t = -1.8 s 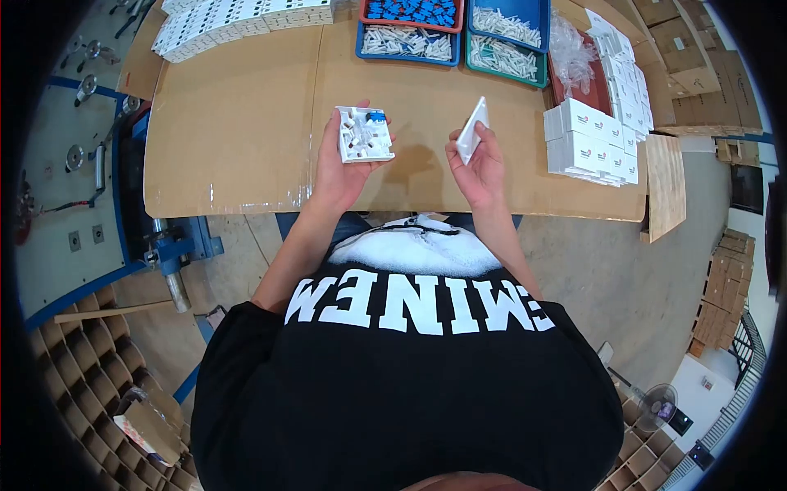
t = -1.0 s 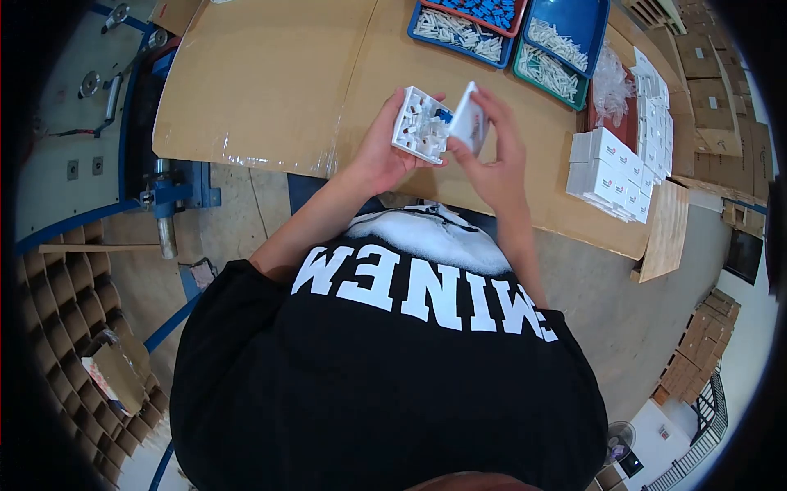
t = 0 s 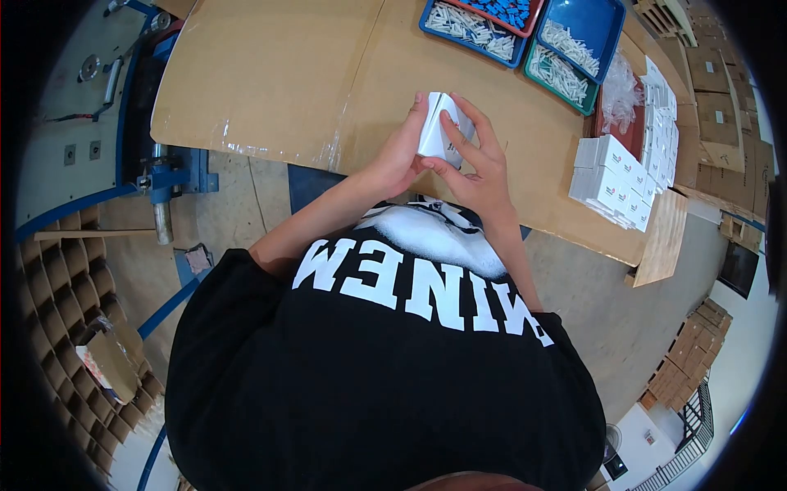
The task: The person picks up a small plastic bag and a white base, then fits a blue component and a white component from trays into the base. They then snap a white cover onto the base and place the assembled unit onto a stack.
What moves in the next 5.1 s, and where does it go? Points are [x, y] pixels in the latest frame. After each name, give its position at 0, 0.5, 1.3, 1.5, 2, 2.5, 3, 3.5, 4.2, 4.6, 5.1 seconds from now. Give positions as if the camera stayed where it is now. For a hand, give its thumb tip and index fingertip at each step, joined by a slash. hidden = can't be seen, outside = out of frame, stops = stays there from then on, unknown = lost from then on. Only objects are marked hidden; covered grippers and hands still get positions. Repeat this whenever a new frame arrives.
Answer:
white square plastic base with blue insert: [430, 126] [436, 127] [486, 133] [483, 131] [449, 118] [443, 111] [453, 83] outside outside outside outside
white square cover with logo: [448, 129] [451, 128] [492, 124] [487, 124] [449, 115] [443, 108] [451, 85] outside outside outside outside
left hand: [420, 94]/[453, 107] [420, 96]/[451, 104] [468, 138]/[476, 120] [464, 135]/[472, 118] [426, 106]/[417, 89] [373, 84]/[365, 63] [373, 80]/[366, 62] [366, 77]/[358, 60] [367, 75]/[357, 57] [370, 75]/[359, 55] [371, 80]/[361, 59]
right hand: [427, 164]/[438, 117] [427, 168]/[430, 118] [466, 150]/[472, 119] [463, 147]/[469, 119] [452, 126]/[469, 106] [451, 123]/[472, 111] [473, 94]/[449, 91] [429, 15]/[438, 1] outside outside outside

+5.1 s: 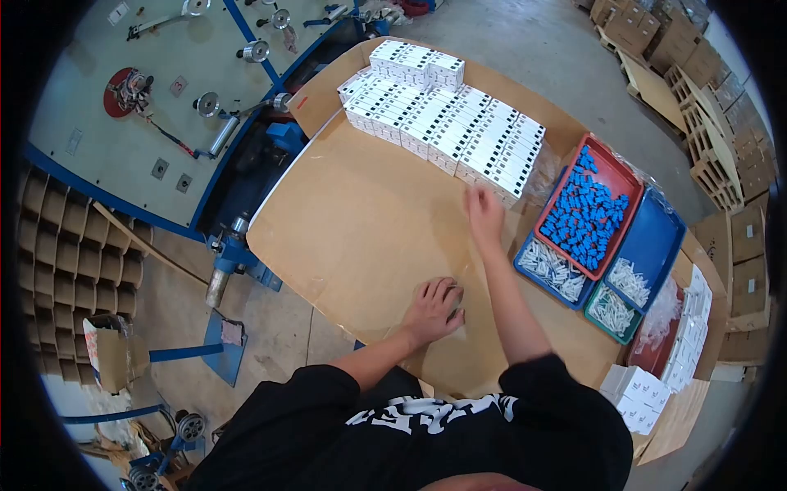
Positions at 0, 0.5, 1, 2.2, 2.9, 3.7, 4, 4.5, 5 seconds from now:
white square plastic box with logo lid: hidden hidden [623, 417] [556, 389] [547, 384] [544, 374] [541, 373] [529, 363] [528, 358]
left hand: [461, 313]/[459, 291] [461, 317]/[464, 300] [464, 320]/[468, 304] [587, 437]/[600, 411] [573, 408]/[579, 403] [566, 402]/[571, 395] [563, 402]/[570, 393] [544, 402]/[557, 373] [536, 405]/[552, 376]
right hand: [470, 190]/[470, 197] [536, 387]/[530, 396] [623, 431]/[605, 437] [573, 429]/[569, 425] [544, 445]/[587, 411] [545, 443]/[578, 404] [547, 450]/[574, 402] [532, 420]/[555, 399] [533, 424]/[548, 402]

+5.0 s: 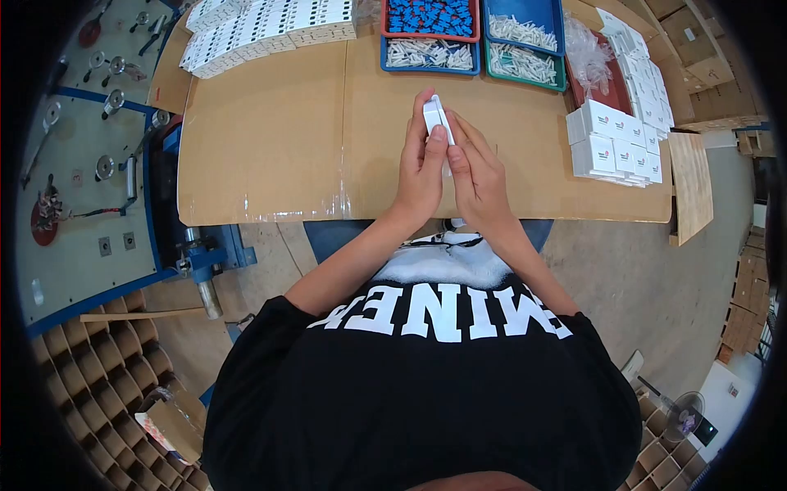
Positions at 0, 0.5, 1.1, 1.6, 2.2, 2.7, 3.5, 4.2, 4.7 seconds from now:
white square plastic box with logo lid: [438, 124] [445, 142] [428, 144] [427, 152] [419, 140] [441, 156] [440, 139] [426, 139] [425, 142]
left hand: [435, 127]/[436, 96] [463, 163]/[434, 96] [444, 166]/[426, 107] [433, 170]/[425, 112] [387, 117]/[425, 109] [416, 127]/[452, 128] [436, 137]/[440, 122] [414, 126]/[439, 134] [410, 131]/[437, 139]
right hand: [451, 150]/[449, 118] [465, 127]/[442, 124] [434, 137]/[420, 130] [445, 141]/[424, 161] [436, 170]/[450, 112] [429, 192]/[439, 127] [453, 137]/[441, 112] [433, 162]/[435, 132] [432, 160]/[434, 137]

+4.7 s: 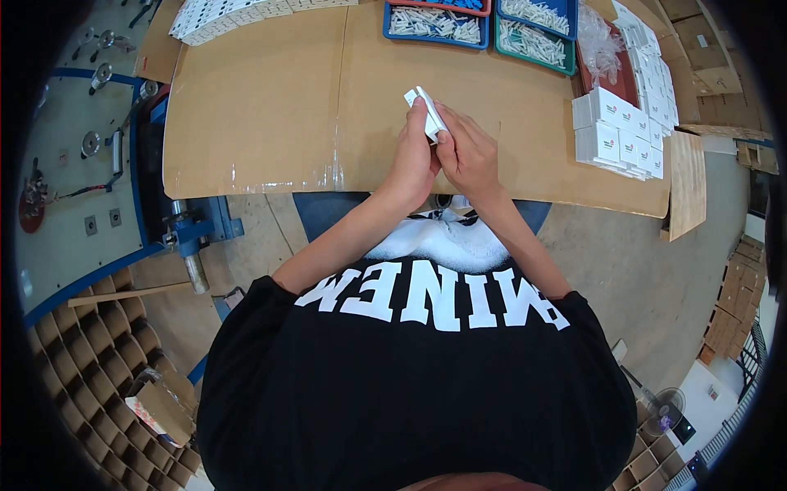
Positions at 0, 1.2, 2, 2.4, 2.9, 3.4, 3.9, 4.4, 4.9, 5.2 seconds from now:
white square plastic box with logo lid: [427, 114] [429, 117] [446, 117] [435, 117] [431, 106] [425, 112] [427, 111] [424, 119] [409, 109] [433, 134]
left hand: [415, 100]/[443, 110] [428, 112]/[422, 82] [465, 146]/[434, 71] [440, 136]/[430, 80] [419, 103]/[419, 63] [445, 164]/[412, 65] [433, 136]/[419, 76] [423, 142]/[413, 79] [384, 95]/[408, 71] [395, 96]/[443, 99]
right hand: [438, 132]/[441, 108] [439, 128]/[439, 98] [458, 102]/[436, 98] [440, 113]/[420, 104] [427, 143]/[450, 86] [425, 116]/[422, 99] [434, 124]/[418, 106] [448, 123]/[416, 141] [431, 137]/[447, 86] [422, 173]/[430, 103]

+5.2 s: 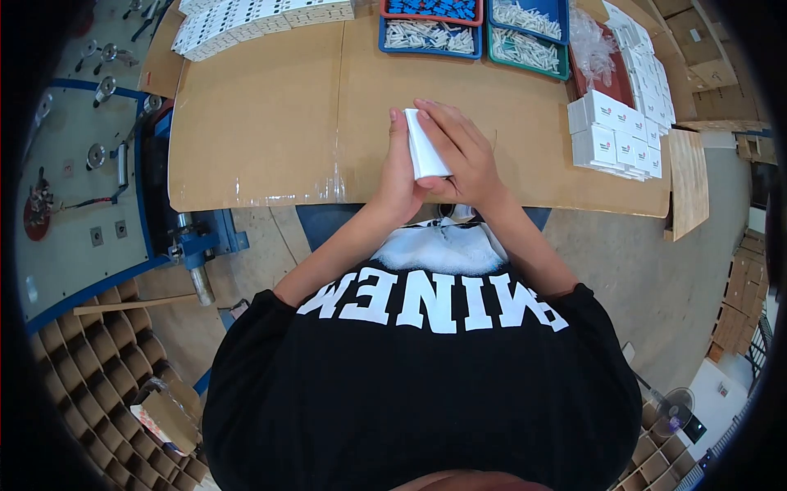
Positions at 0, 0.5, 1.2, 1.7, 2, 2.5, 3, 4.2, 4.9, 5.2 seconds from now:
white square plastic box with logo lid: [425, 145] [436, 124] [420, 121] [421, 126] [420, 121] [440, 130] [443, 118] [410, 112] [414, 128] [417, 131]
left hand: [388, 109]/[436, 110] [406, 112]/[441, 114] [410, 112]/[436, 118] [411, 116]/[435, 119] [411, 115]/[426, 103] [451, 152]/[424, 91] [457, 155]/[419, 80] [418, 130]/[390, 78] [414, 154]/[409, 96] [416, 153]/[411, 94]
right hand: [415, 183]/[422, 115] [452, 141]/[442, 102] [434, 142]/[430, 110] [437, 143]/[432, 115] [445, 135]/[434, 108] [442, 129]/[442, 102] [460, 112]/[448, 100] [433, 118]/[432, 98] [420, 126]/[403, 123] [431, 122]/[406, 131]

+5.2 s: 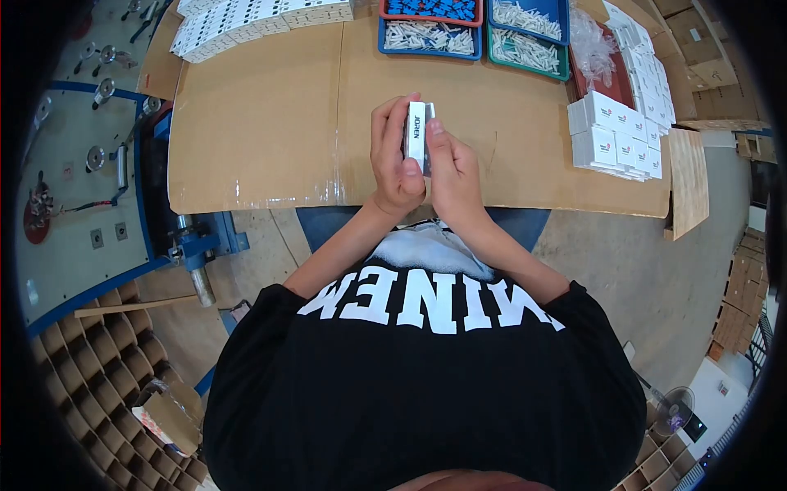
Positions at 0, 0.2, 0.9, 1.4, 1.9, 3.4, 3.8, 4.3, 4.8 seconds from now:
white square plastic box with logo lid: [418, 136] [419, 128] [434, 142] [434, 123] [418, 126] [437, 127] [404, 119] [416, 121] [413, 131]
left hand: [417, 158]/[411, 98] [428, 149]/[403, 83] [408, 117]/[447, 116] [412, 113]/[442, 113] [394, 106]/[430, 113] [427, 141]/[401, 86] [392, 127]/[391, 87] [430, 144]/[395, 80] [423, 157]/[406, 95]
right hand: [432, 127]/[406, 135] [435, 115]/[410, 125] [423, 182]/[431, 110] [436, 149]/[436, 96] [433, 152]/[427, 109] [445, 122]/[435, 112] [415, 153]/[420, 117] [435, 117]/[428, 99] [414, 128]/[403, 114]

